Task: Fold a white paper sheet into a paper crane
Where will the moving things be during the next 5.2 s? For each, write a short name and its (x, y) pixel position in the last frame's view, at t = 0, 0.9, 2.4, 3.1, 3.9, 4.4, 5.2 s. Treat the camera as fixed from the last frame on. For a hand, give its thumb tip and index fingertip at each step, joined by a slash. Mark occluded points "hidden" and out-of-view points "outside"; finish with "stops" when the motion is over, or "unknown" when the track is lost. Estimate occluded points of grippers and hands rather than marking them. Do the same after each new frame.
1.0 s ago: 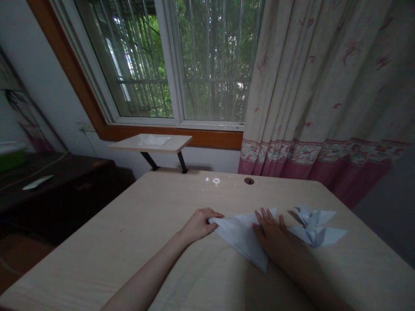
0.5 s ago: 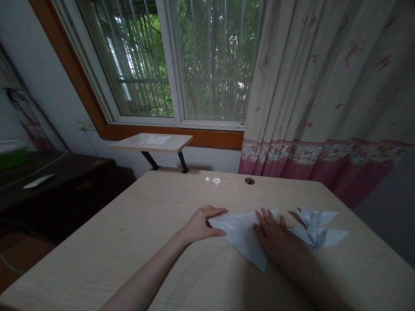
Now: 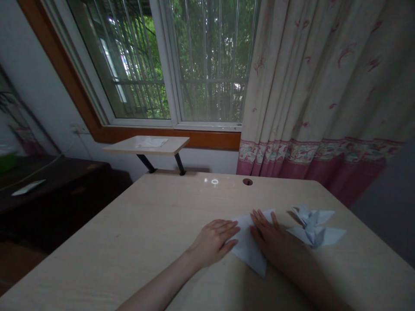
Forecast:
white paper sheet: (246, 238) (238, 236) (239, 237) (240, 238) (241, 240) (238, 249) (235, 235)
left hand: (236, 243)/(241, 230) (236, 243)/(235, 221) (235, 244)/(232, 218) (232, 263)/(234, 218) (232, 258)/(238, 226) (223, 228)/(229, 218) (214, 222)/(227, 216)
right hand: (253, 230)/(249, 217) (248, 242)/(240, 223) (250, 242)/(246, 220) (253, 256)/(245, 222) (256, 245)/(246, 224) (263, 235)/(256, 213) (254, 236)/(246, 215)

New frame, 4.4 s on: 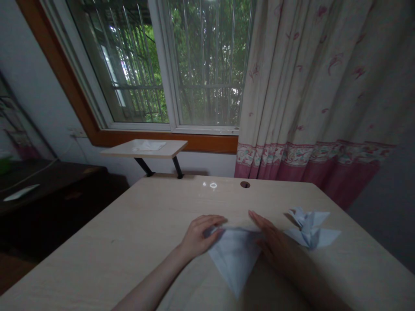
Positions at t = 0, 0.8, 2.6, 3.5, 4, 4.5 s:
white paper sheet: (235, 252) (232, 238) (234, 232) (236, 235) (235, 242) (228, 247)
left hand: (220, 231)/(226, 221) (211, 225)/(224, 218) (229, 245)/(231, 228) (243, 274)/(235, 227) (223, 229)/(228, 219) (207, 209)/(212, 206)
right hand: (260, 238)/(252, 215) (251, 239)/(243, 218) (257, 231)/(249, 213) (256, 236)/(253, 211) (254, 244)/(250, 214) (252, 243)/(243, 219)

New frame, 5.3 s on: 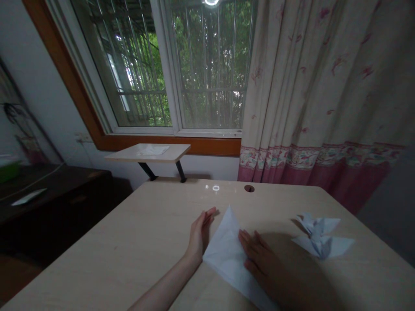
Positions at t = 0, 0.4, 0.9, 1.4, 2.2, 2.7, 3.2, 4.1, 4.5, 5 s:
left hand: (207, 212)/(214, 210) (213, 216)/(217, 212) (228, 233)/(234, 222) (232, 243)/(238, 229) (234, 247)/(240, 234) (230, 247)/(239, 233) (229, 237)/(229, 219) unknown
right hand: (249, 263)/(239, 239) (249, 266)/(237, 241) (247, 267)/(238, 242) (243, 265)/(243, 240) (252, 259)/(243, 237) (251, 258)/(241, 238) (253, 261)/(242, 239) (252, 267)/(244, 240) (255, 270)/(245, 243) (252, 285)/(239, 249)

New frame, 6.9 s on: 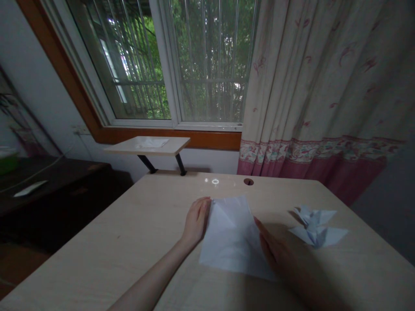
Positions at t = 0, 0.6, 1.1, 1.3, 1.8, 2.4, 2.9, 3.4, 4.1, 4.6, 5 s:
white paper sheet: (232, 237) (235, 233) (236, 233) (236, 233) (235, 229) (239, 224) (238, 223) (238, 217) (241, 215) (244, 218) (243, 219)
left hand: (205, 203)/(211, 201) (205, 209)/(213, 207) (213, 218)/(222, 217) (214, 220)/(223, 219) (222, 226)/(227, 214) (237, 251)/(239, 227) (237, 254)/(239, 245) (231, 237)/(230, 239) (224, 232)/(224, 233) (227, 227)/(226, 231) (227, 229)/(226, 230)
right hand: (264, 242)/(253, 219) (265, 231)/(255, 215) (267, 228)/(260, 209) (267, 229)/(258, 209) (258, 244)/(245, 235) (255, 259)/(244, 230) (255, 267)/(244, 231) (260, 250)/(246, 240) (263, 232)/(258, 233) (262, 229)/(265, 237) (263, 226)/(262, 226)

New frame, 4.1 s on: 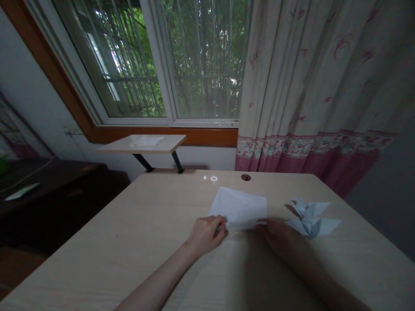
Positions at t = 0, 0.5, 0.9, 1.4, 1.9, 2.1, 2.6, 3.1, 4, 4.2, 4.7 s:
white paper sheet: (239, 210) (241, 213) (240, 214) (239, 212) (238, 212) (237, 213) (232, 218) stops
left hand: (222, 227)/(222, 228) (224, 222)/(223, 226) (224, 224)/(223, 225) (227, 227)/(226, 229) (226, 229)/(230, 217) (227, 229)/(230, 218) (235, 237)/(233, 223) (237, 243)/(236, 220) (239, 254)/(243, 232) stops
right hand: (259, 225)/(255, 227) (259, 223)/(262, 230) (260, 219)/(259, 220) (258, 232)/(243, 223) (251, 232)/(241, 223) (255, 234)/(242, 229) (258, 234)/(243, 225) (256, 233)/(242, 223) (256, 230)/(244, 220) stops

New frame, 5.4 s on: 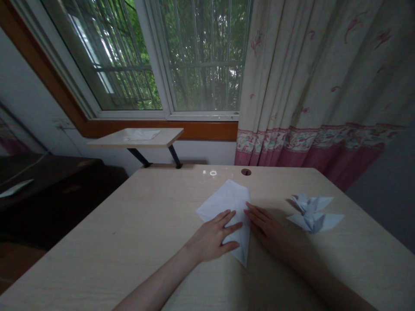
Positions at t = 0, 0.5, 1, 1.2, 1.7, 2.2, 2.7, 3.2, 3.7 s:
left hand: (238, 247)/(243, 225) (238, 248)/(242, 225) (240, 249)/(243, 227) (241, 249)/(244, 227) (236, 239)/(245, 227) stops
right hand: (256, 225)/(244, 213) (260, 220)/(248, 213) (258, 220)/(258, 224) (258, 220)/(258, 225) (257, 220)/(258, 225) (256, 221)/(259, 227) (256, 229)/(259, 234) (259, 237)/(259, 241) (256, 250)/(258, 253)

